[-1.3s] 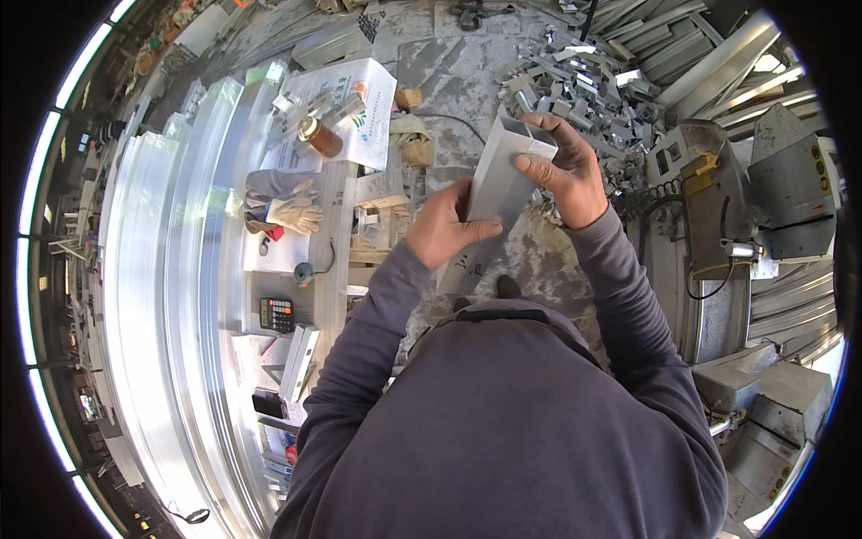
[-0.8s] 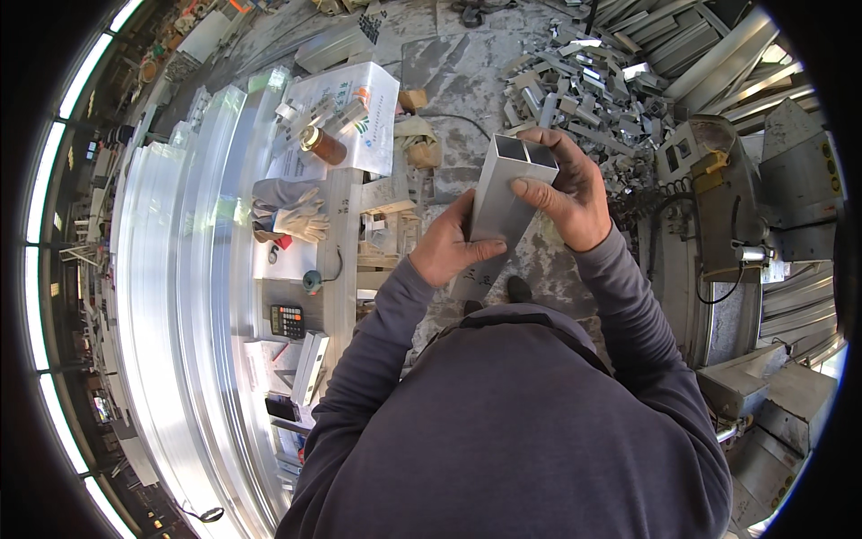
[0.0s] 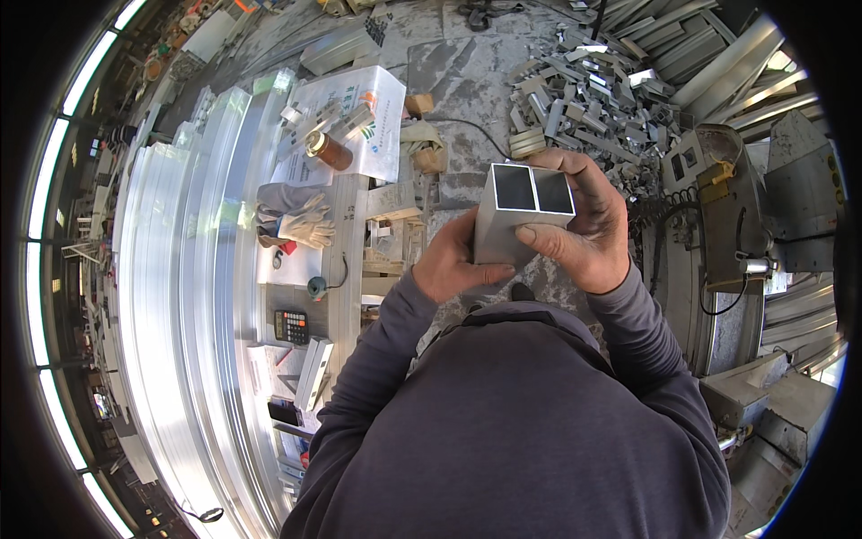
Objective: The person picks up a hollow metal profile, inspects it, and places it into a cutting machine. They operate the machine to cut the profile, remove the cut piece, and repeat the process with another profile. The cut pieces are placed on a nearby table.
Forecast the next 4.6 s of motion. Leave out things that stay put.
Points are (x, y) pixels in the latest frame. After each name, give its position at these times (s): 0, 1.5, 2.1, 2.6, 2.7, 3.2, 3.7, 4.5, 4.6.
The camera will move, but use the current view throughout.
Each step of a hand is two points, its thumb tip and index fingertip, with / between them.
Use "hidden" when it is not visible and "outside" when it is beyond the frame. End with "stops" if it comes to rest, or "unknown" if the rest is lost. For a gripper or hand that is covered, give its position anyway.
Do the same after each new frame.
pair of hollow aluminum profiles: (515, 222) (435, 204) (507, 261) (582, 297) (607, 305) (688, 327) (712, 337) (737, 372) (736, 375)
left hand: (510, 275)/(506, 213) (450, 230)/(450, 206) (437, 243)/(437, 175) (489, 281)/(494, 210) (505, 282)/(506, 212) (587, 288)/(587, 241) (630, 293)/(631, 251) (695, 341)/(697, 291) (698, 343)/(701, 294)
right hand: (521, 237)/(531, 166) (480, 294)/(499, 240) (555, 344)/(574, 287) (633, 357)/(670, 316) (648, 363)/(692, 325) (720, 394)/(740, 366) (734, 401)/(748, 380) (743, 418)/(753, 409) (741, 421)/(752, 411)

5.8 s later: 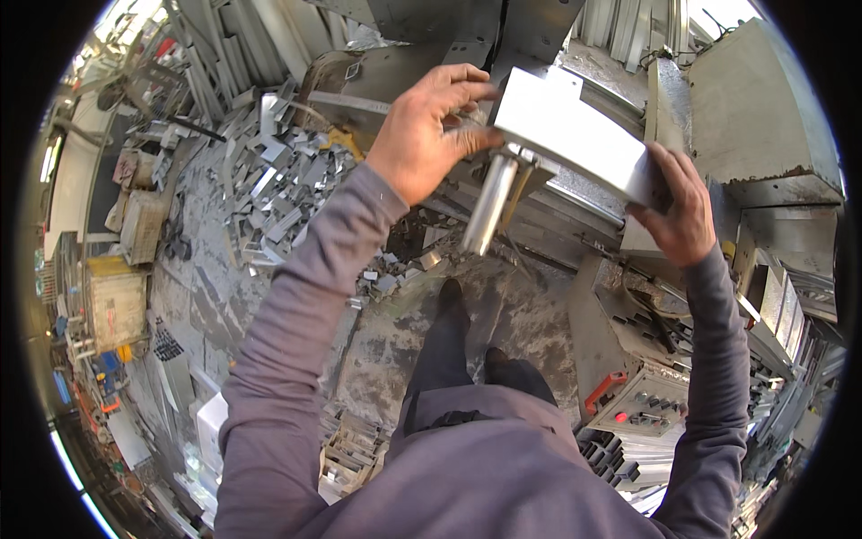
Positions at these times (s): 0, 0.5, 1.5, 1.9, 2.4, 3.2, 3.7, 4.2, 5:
pair of hollow aluminum profiles: (579, 135) (557, 73) (554, 71) (554, 70) (556, 71) (554, 69) (555, 69) (555, 70) (571, 75)
left hand: (501, 140)/(501, 95) (493, 59)/(497, 49) stops
right hand: (640, 209)/(651, 146) (607, 120)/(607, 78) (602, 115)/(601, 72) (602, 118)/(585, 71) (601, 114)/(584, 69) (583, 101)/(567, 64) (583, 102)/(567, 63) (583, 101)/(567, 62) (669, 415)/(679, 410)

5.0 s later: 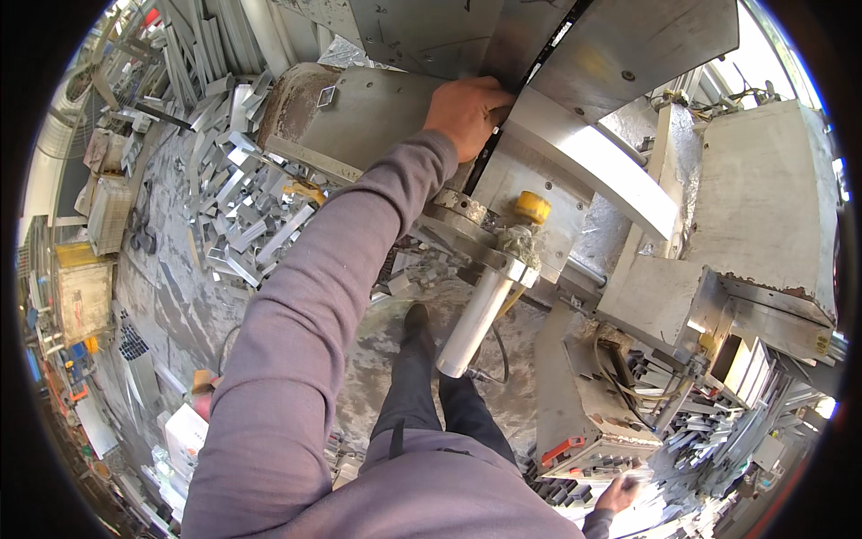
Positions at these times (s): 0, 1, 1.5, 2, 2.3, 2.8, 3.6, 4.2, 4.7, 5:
pair of hollow aluminum profiles: (595, 156) (595, 155) (573, 172) (505, 84) (586, 153) (596, 156) stops
left hand: (504, 112)/(514, 105) (499, 108)/(512, 98) (446, 84)/(446, 76) (437, 70)/(436, 58) (473, 102)/(480, 94) (499, 108)/(508, 101) stops
right hand: (620, 476)/(630, 472) (583, 479)/(589, 478) (582, 477)/(590, 479) (583, 478)/(592, 477) (581, 480)/(587, 481) (585, 474)/(587, 482) (588, 472)/(590, 479) stops

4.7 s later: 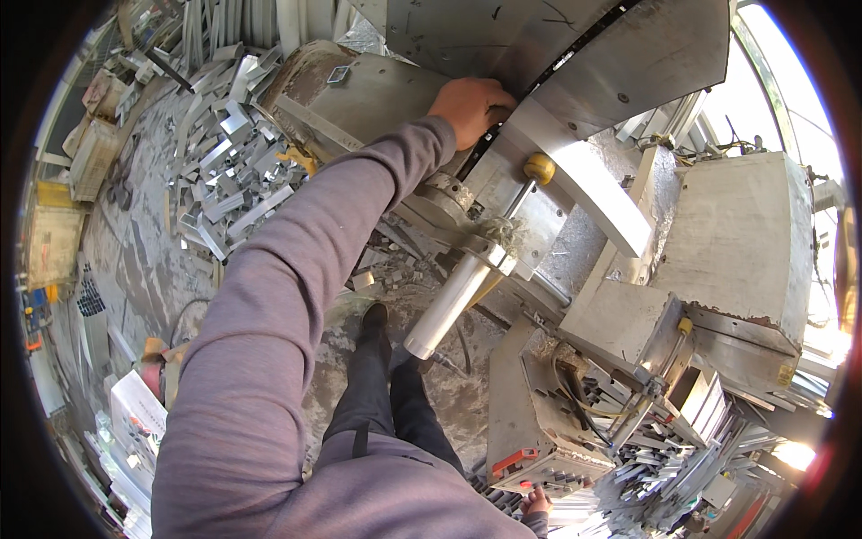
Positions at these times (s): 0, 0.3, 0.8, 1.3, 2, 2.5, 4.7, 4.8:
left hand: (504, 113)/(510, 108) (502, 116)/(511, 109) (500, 115)/(511, 110) (502, 115)/(513, 109) (503, 116)/(513, 110) (504, 114)/(512, 108) (331, 470)/(329, 463) (333, 469)/(331, 462)
right hand: (539, 486)/(536, 492) (535, 486)/(537, 490) (535, 486)/(543, 487) (535, 486)/(542, 487) (535, 486)/(538, 494) (536, 486)/(535, 495) (550, 487)/(573, 480) (550, 486)/(573, 479)

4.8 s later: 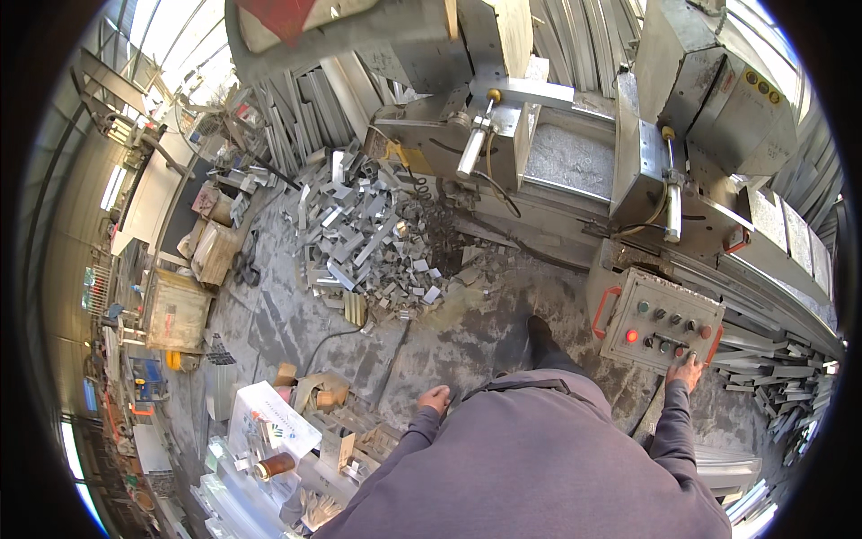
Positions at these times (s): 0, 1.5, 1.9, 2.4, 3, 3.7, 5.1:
left hand: (448, 388)/(448, 385) (461, 377)/(460, 376) (470, 370)/(468, 371) (473, 370)/(471, 371) (477, 368)/(474, 369) (476, 367)/(474, 368) (468, 368)/(468, 368)

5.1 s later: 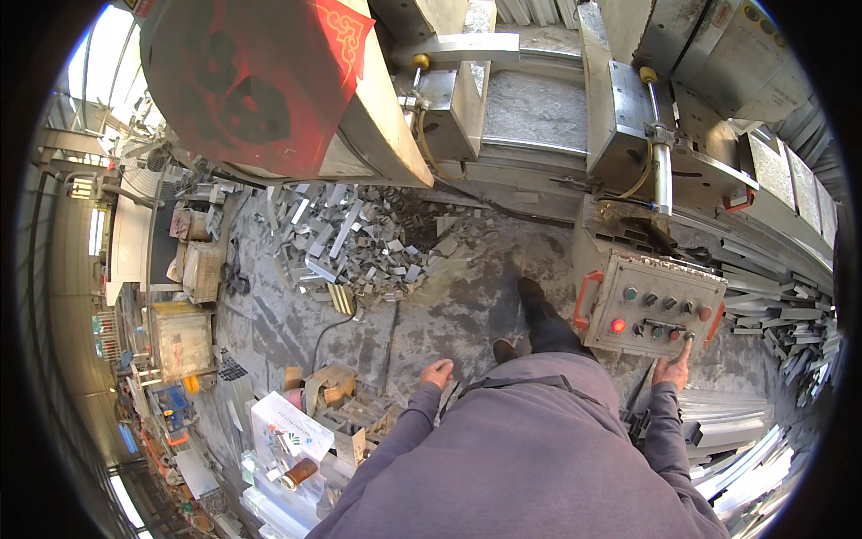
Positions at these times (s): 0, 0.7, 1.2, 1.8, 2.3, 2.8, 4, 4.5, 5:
pair of hollow aluminum profiles: (458, 47) (458, 47) (458, 47) (458, 47) (459, 47) (428, 59) (303, 485) (391, 466) (429, 498)
left hand: (452, 362)/(452, 360) (442, 375)/(442, 373) (466, 361)/(463, 355) (497, 95)/(490, 66) (472, 60)/(486, 32) (429, 72)/(421, 27) (315, 534)/(273, 494) (390, 491)/(392, 470) (447, 502)/(409, 508)
right hand: (666, 359)/(693, 338) (634, 327)/(633, 334) (641, 323)/(639, 333) (640, 335)/(637, 343) (631, 344)/(630, 349) (610, 334)/(611, 334) (390, 466)/(332, 409) (420, 465)/(399, 414) (433, 496)/(399, 475)

